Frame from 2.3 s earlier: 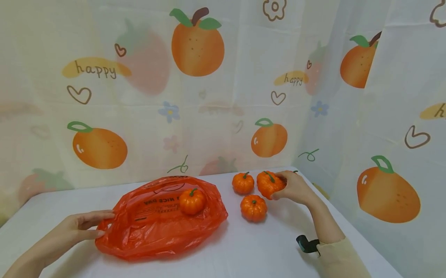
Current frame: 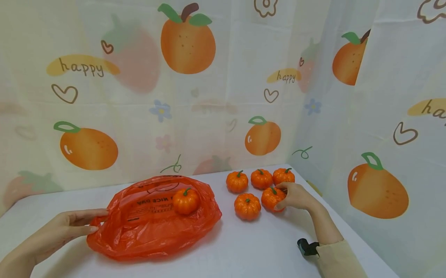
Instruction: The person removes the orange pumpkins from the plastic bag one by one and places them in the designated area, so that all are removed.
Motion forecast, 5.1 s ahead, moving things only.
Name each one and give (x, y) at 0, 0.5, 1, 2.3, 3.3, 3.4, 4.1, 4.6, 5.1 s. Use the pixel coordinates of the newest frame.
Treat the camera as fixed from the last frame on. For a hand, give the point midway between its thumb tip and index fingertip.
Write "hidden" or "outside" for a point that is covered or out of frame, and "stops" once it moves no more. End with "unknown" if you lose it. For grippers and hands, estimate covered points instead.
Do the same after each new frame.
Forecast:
right hand: (271, 198) (271, 198) (269, 194) (244, 170) (209, 174) (206, 175) (187, 186) (179, 190) (177, 192)

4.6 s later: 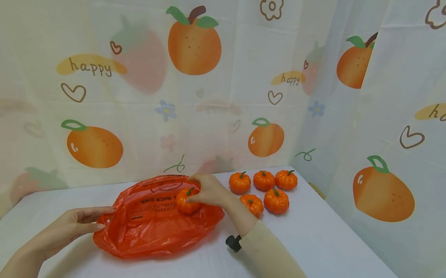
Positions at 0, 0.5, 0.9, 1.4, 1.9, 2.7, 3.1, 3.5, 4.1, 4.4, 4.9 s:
small orange pumpkin: (188, 201) (188, 200) (188, 200) (188, 200) (187, 199) (186, 199) (185, 196) (188, 191) (199, 185) (205, 184) (215, 182)
right hand: (182, 190) (181, 192) (180, 193) (182, 195) (183, 198) (182, 197) (181, 194) (184, 190) (194, 185) (199, 184) (211, 181)

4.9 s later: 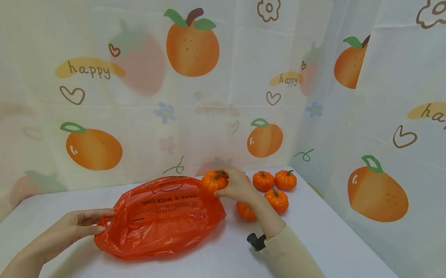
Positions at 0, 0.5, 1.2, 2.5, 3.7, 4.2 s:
small orange pumpkin: (215, 183) (229, 182) (247, 180) (277, 180) (300, 187) (300, 191)
right hand: (210, 182) (223, 181) (241, 179) (272, 178) (293, 185) (295, 189)

